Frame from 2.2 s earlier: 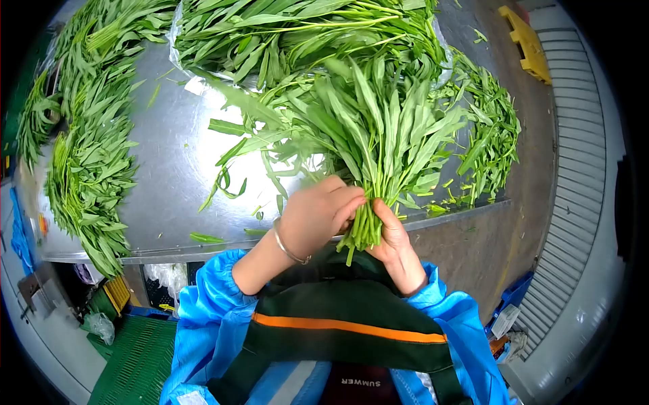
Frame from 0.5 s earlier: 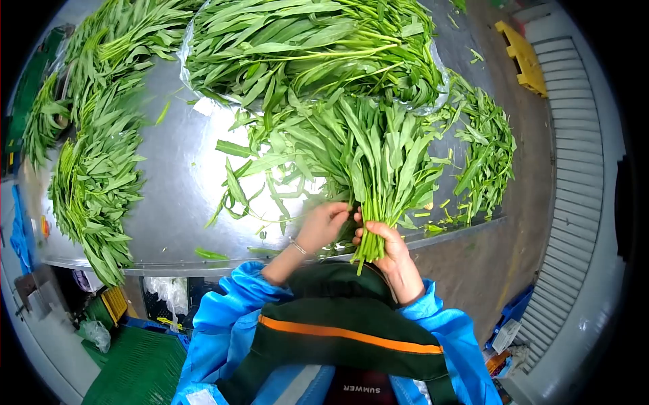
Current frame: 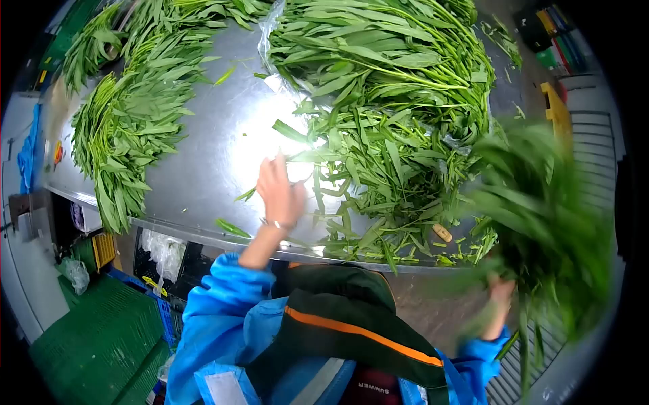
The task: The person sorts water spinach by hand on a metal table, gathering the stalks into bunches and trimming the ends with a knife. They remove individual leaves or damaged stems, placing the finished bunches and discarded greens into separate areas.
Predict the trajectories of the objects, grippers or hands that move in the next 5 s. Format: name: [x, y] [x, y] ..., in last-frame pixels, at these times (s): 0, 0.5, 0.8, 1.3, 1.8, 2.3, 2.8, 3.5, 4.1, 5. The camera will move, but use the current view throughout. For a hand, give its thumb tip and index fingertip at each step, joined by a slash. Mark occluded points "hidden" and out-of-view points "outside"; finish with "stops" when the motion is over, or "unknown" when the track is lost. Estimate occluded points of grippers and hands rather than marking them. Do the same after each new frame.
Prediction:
bunch of water spinach: [537, 228] [536, 244] [495, 112] outside [299, 234] [165, 192] [178, 151] [218, 78] stops
wooden-handled knife: [438, 230] [438, 230] [438, 230] [438, 230] [438, 230] [438, 230] [438, 230] [438, 230] [453, 231] [496, 203]
pile of leaf and stem trimmings: [385, 187] [367, 182] [348, 183] [348, 183] [348, 183] [348, 183] [348, 183] [348, 183] [444, 206] [524, 212]
left hand: [294, 180]/[280, 155] [391, 244]/[416, 222] [347, 388]/[393, 296] [168, 192]/[125, 171] [158, 216]/[149, 202] [138, 174]/[149, 159] [131, 118]/[149, 110] [252, 238]/[235, 207] [390, 215]/[403, 171] [379, 247]/[394, 222]
right hand: [503, 264]/[513, 250] [571, 264]/[576, 241] [573, 203]/[568, 154] outside [292, 161]/[263, 171] [132, 72]/[146, 56] [296, 170]/[294, 170] [413, 233]/[416, 227] [459, 241]/[463, 235] [489, 207]/[490, 200]

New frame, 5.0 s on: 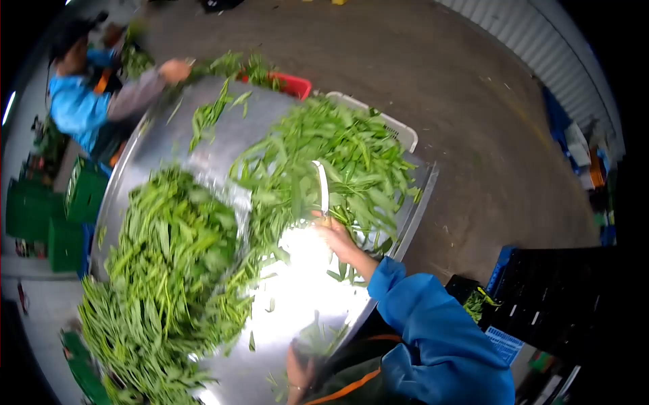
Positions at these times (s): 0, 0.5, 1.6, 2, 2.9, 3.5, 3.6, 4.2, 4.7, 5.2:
bunch of water spinach: hidden hidden hidden hidden hidden hidden [140, 286] [117, 296] [123, 309] [137, 298]
wooden-handled knife: [323, 197] [351, 125] [320, 233] [327, 238] stops
pile of leaf and stem trimmings: [335, 167] [328, 112] hidden hidden hidden hidden hidden hidden hidden hidden
left hand: [310, 357]/[291, 341] [296, 345]/[285, 330] [132, 289]/[99, 274] unknown
right hand: [315, 227]/[312, 214] [346, 128]/[346, 125] [340, 251]/[342, 227] [273, 295]/[263, 283] [280, 371]/[273, 365] [282, 350]/[277, 349] [272, 351]/[265, 350] [202, 345]/[187, 330] [142, 321]/[123, 292] [186, 309]/[167, 302]

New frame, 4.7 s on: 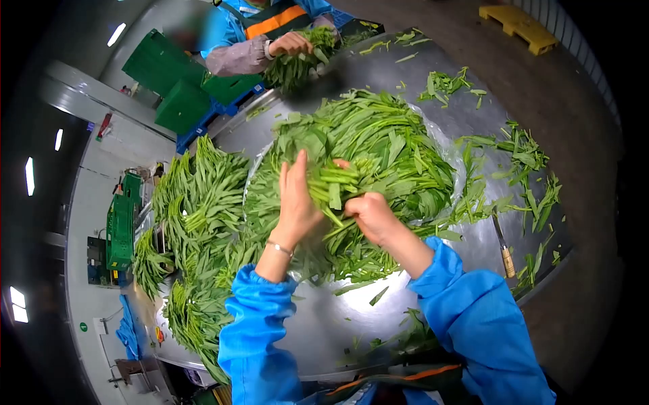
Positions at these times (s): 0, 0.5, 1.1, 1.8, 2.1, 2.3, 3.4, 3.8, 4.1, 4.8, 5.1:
bunch of water spinach: [319, 182] [326, 184] [280, 198] [191, 357] [370, 328] [394, 326] [379, 333] [377, 338] [359, 322] [332, 308] [363, 338]
wooden-handled knife: [504, 247] [504, 247] [504, 247] [504, 247] [504, 247] [504, 247] [397, 304] [409, 304] [420, 317] [430, 290] [414, 267]
left hand: [331, 195]/[300, 150] [346, 204]/[348, 161] [282, 208]/[264, 177] [204, 381]/[188, 347] [379, 340]/[355, 293] [402, 338]/[381, 303] [380, 327]/[395, 318] [383, 339]/[395, 319] [373, 335]/[372, 309] [345, 314]/[346, 301] [321, 321]/[339, 286]
right hand: [347, 209]/[336, 166] [375, 227]/[363, 209] [318, 218]/[317, 176] [329, 273]/[321, 225] [365, 335]/[392, 289] [396, 322]/[405, 296] [412, 313]/[413, 313] [424, 315]/[426, 320] [426, 325]/[430, 325] [440, 308]/[446, 295] [418, 345]/[416, 267]

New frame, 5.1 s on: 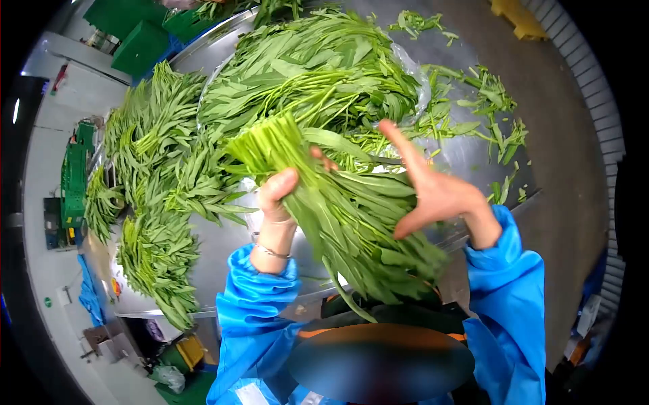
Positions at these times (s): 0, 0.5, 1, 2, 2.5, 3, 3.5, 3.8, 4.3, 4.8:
bunch of water spinach: [335, 208] [331, 168] [393, 154] [403, 196] [410, 177] [446, 182] [453, 228] [446, 204] [470, 224] [446, 193]
left hand: [283, 176]/[304, 138] [337, 180]/[334, 152] [290, 186]/[288, 177] [314, 206]/[316, 202] [277, 186]/[286, 184] [324, 197]/[318, 176] [343, 227]/[348, 152] [293, 195]/[287, 150] [294, 208]/[299, 152] [292, 187]/[289, 147]
right hand: [399, 230]/[389, 132] [361, 219]/[362, 142] [408, 204]/[417, 154] [438, 196]/[402, 161] [443, 205]/[439, 150] [460, 225]/[465, 189] [466, 243]/[469, 190] [470, 222]/[472, 189] [485, 229]/[491, 193] [462, 245]/[454, 215]

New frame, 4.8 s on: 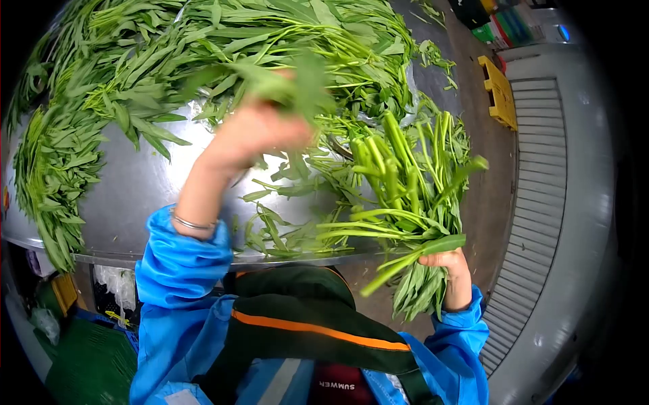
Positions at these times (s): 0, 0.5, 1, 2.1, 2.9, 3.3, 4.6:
bunch of water spinach: [421, 213] [424, 214] [427, 214] [427, 244] [425, 197] [420, 208] [422, 229]
left hand: [304, 140]/[309, 91] [368, 164]/[372, 128] [328, 99]/[330, 84] [344, 141]/[351, 128] [307, 150]/[308, 121] [359, 196]/[365, 177] [302, 164]/[310, 131]
right hand: [422, 263]/[418, 234] [435, 261]/[413, 252] [450, 267]/[424, 257] [436, 295]/[427, 254] [452, 226]/[451, 185] [448, 238]/[447, 190] [461, 258]/[454, 213]

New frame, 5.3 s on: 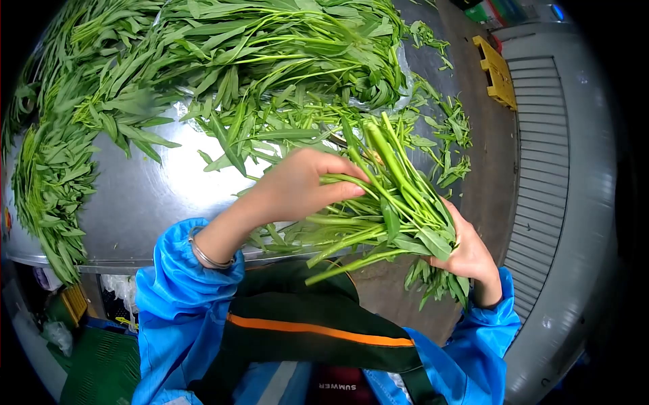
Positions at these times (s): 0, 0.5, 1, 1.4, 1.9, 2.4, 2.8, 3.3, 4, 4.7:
bunch of water spinach: [406, 218] [406, 206] [413, 221] [412, 221] [407, 221] [405, 225] [411, 221] [421, 205] [427, 225] [418, 236]
left hand: [356, 192]/[358, 183] [390, 194]/[365, 182] [367, 187]/[368, 163] [356, 180]/[365, 152] [349, 179]/[361, 162] [347, 187]/[344, 170] [333, 184]/[334, 176] [339, 199]/[342, 154] [307, 144]/[308, 115] [365, 264]/[380, 162]
right hand: [426, 258]/[428, 195] [421, 249]/[432, 186] [431, 269]/[435, 207] [421, 265]/[427, 206] [420, 267]/[427, 206] [426, 276]/[421, 215] [430, 265]/[429, 204] [458, 226]/[456, 201] [464, 240]/[447, 218] [452, 248]/[419, 236]

